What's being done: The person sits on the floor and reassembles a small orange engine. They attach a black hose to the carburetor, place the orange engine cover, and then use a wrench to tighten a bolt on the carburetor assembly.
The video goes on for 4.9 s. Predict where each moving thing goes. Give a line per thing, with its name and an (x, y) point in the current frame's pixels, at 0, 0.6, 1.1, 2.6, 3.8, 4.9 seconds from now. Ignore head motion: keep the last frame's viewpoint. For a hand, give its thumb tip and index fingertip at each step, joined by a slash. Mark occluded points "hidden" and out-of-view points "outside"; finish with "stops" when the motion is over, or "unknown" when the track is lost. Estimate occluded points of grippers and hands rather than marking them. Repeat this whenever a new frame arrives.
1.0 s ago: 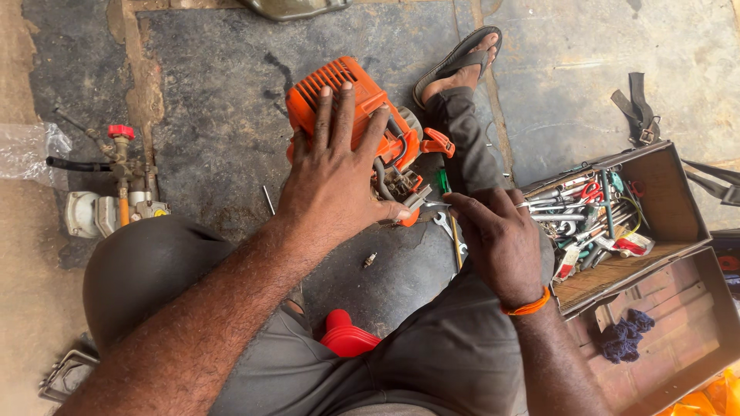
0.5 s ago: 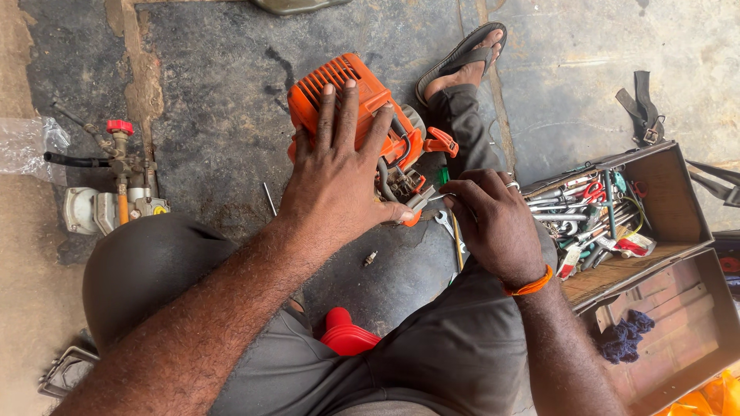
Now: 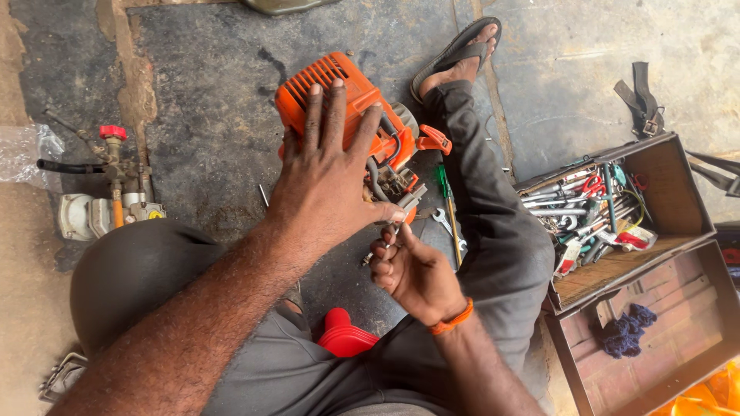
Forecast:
small silver wrench: (391, 237) (447, 213) (432, 197) (418, 211) stops
left hand: (402, 223)/(372, 105) (404, 222)/(372, 101) (404, 222)/(372, 103) (394, 230)/(378, 106) (392, 236)/(376, 109) (393, 230)/(376, 106)
right hand: (409, 226)/(394, 239) (446, 226)/(447, 211) (444, 206)/(438, 192) (430, 218)/(426, 201) (412, 220)/(417, 214) (431, 223)/(426, 207)

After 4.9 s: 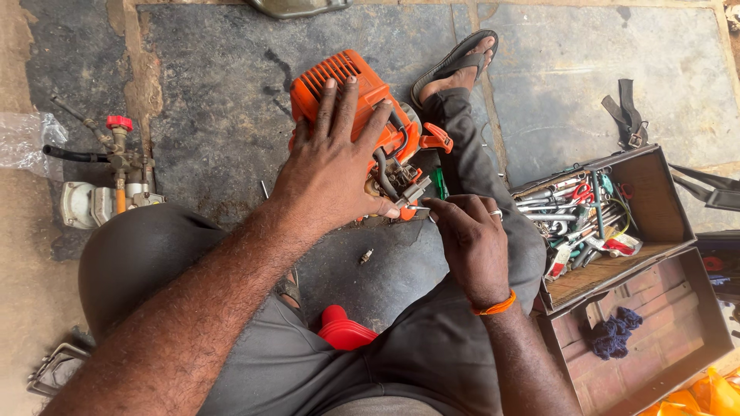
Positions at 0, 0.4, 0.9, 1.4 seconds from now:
small silver wrench: (421, 208) (412, 207) (424, 207) (382, 245)
right hand: (432, 217)/(427, 202) (421, 216)/(419, 201) (420, 216)/(428, 206) (396, 239)/(380, 245)

